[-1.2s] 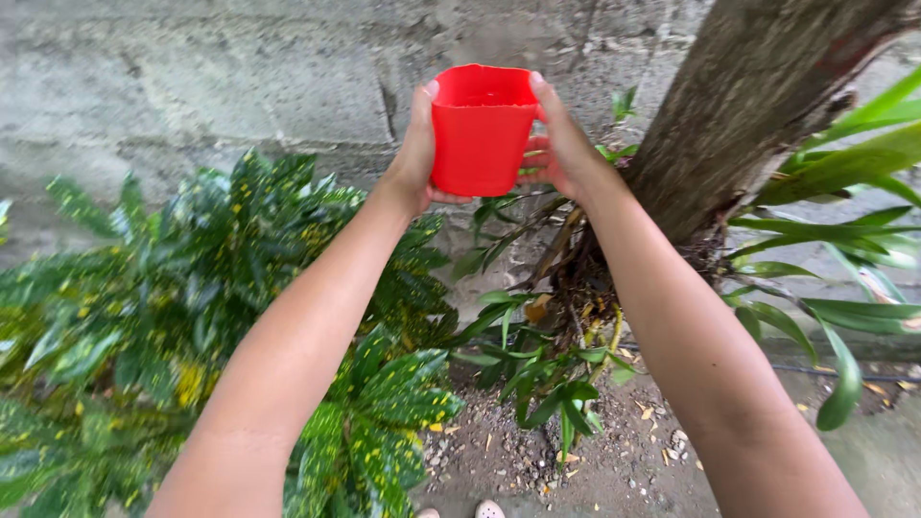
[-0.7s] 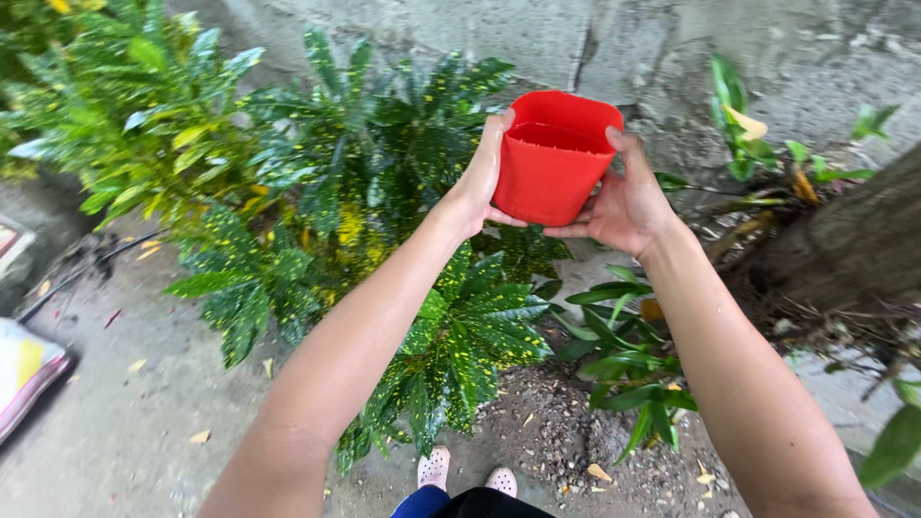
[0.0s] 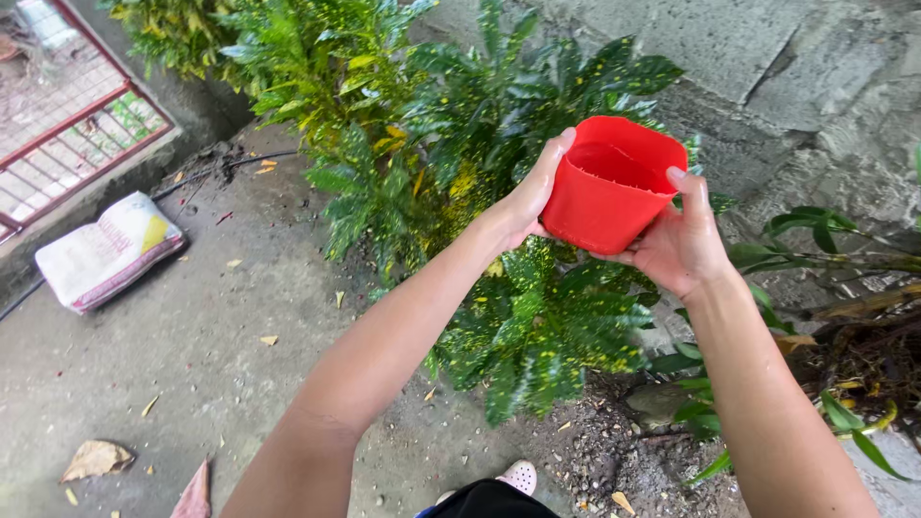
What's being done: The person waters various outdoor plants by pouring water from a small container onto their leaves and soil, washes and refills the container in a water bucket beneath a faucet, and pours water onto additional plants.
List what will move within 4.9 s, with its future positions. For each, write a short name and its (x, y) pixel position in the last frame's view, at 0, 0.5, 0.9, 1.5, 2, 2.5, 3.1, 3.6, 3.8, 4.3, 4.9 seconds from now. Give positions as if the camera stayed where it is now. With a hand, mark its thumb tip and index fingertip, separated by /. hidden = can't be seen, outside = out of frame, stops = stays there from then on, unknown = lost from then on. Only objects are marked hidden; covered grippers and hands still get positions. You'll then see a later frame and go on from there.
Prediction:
red plastic water dipper: (612, 187) (558, 211) (550, 219) (606, 230) (756, 208) (747, 207) (710, 258) (763, 266) (784, 267) (849, 214) (861, 100)
left hand: (565, 131)/(584, 148) (485, 162)/(514, 165) (477, 189)/(497, 185) (543, 208)/(522, 190) (598, 202)/(601, 201) (629, 205)/(612, 236) (599, 212)/(598, 220) (654, 239)/(639, 244) (669, 228)/(652, 249) (688, 186)/(682, 192) (725, 122)/(702, 125)
right hand: (673, 165)/(614, 169) (609, 198)/(558, 193) (605, 213)/(548, 199) (697, 217)/(603, 217) (870, 203)/(762, 168) (823, 203)/(797, 171) (812, 251)/(760, 230) (860, 248)/(807, 223) (920, 244)/(835, 221) outside/(883, 170) outside

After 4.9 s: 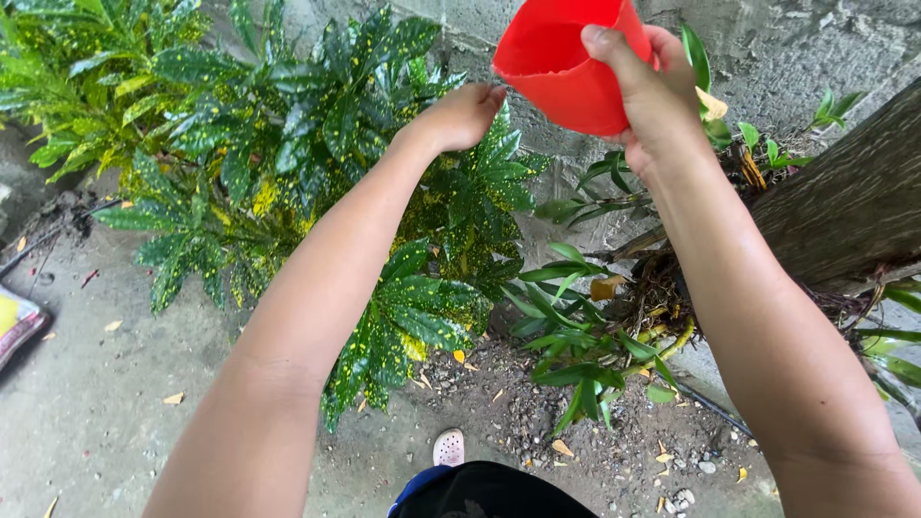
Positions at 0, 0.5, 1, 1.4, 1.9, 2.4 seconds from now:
red plastic water dipper: (570, 60) (551, 73) (541, 76) (531, 41) (558, 117) (584, 241)
left hand: (501, 92)/(493, 96) (493, 107)/(496, 101) (487, 88)/(475, 109) (468, 39)/(460, 52) (487, 57)/(512, 67) (538, 221)/(543, 205)
right hand: (600, 35)/(618, 32) (584, 47)/(600, 45) (570, 45)/(578, 52) (561, 5)/(579, 12) (617, 103)/(584, 112) (664, 235)/(597, 214)

